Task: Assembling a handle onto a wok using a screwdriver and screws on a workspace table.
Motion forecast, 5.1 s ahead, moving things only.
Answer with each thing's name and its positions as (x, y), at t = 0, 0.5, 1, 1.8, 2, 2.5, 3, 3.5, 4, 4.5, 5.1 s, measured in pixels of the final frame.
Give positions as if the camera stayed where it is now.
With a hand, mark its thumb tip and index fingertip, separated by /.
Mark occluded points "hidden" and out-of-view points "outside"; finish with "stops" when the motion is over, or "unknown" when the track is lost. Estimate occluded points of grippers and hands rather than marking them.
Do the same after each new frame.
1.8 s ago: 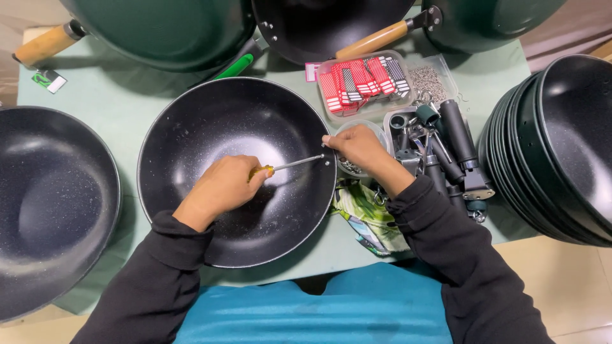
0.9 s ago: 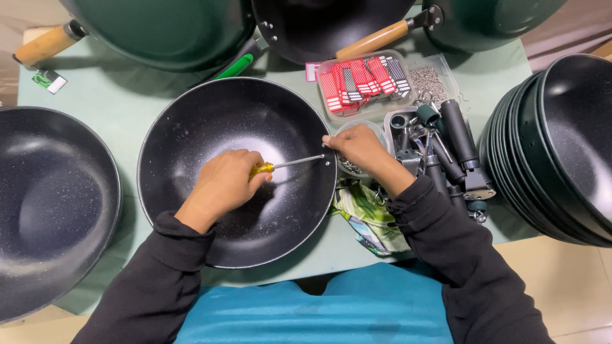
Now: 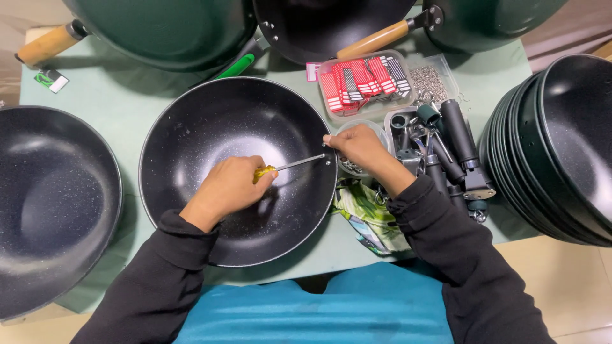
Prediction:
left hand: (273, 175)/(262, 179) (274, 176)/(263, 175) (269, 175)/(262, 165) (264, 178)/(263, 164) (263, 177)/(262, 162) (265, 183)/(265, 169) (266, 183)/(266, 168) (269, 184)/(268, 170) (269, 176)/(268, 174) (269, 177)/(266, 164) (270, 174)/(263, 167)

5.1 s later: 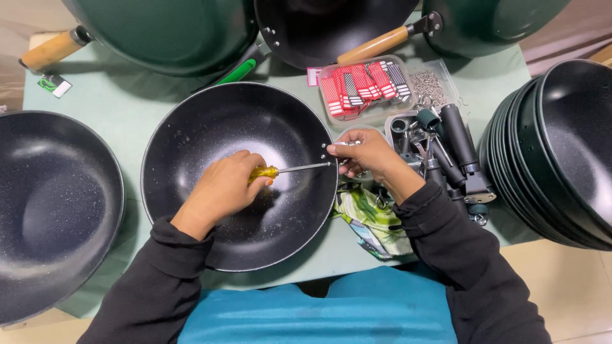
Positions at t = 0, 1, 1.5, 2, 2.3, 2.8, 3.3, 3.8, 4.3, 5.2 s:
left hand: (269, 178)/(262, 172) (269, 180)/(255, 181) (268, 175)/(258, 176) (266, 181)/(260, 175) (273, 184)/(265, 177) (274, 179)/(267, 179) (272, 183)/(270, 183) (275, 183)/(271, 182) (273, 175)/(271, 181) (277, 184)/(275, 172)

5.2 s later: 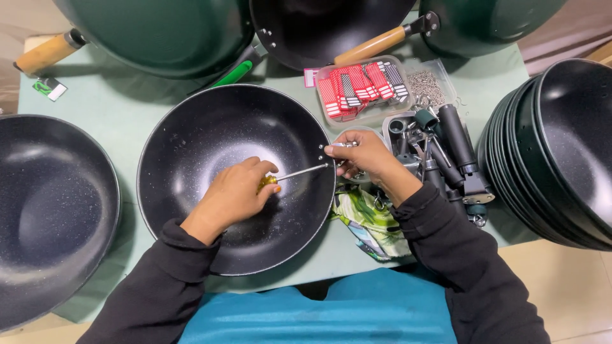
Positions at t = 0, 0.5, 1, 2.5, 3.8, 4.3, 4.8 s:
left hand: (275, 185)/(274, 173) (277, 191)/(274, 179) (275, 183)/(275, 179) (273, 192)/(262, 183) stops

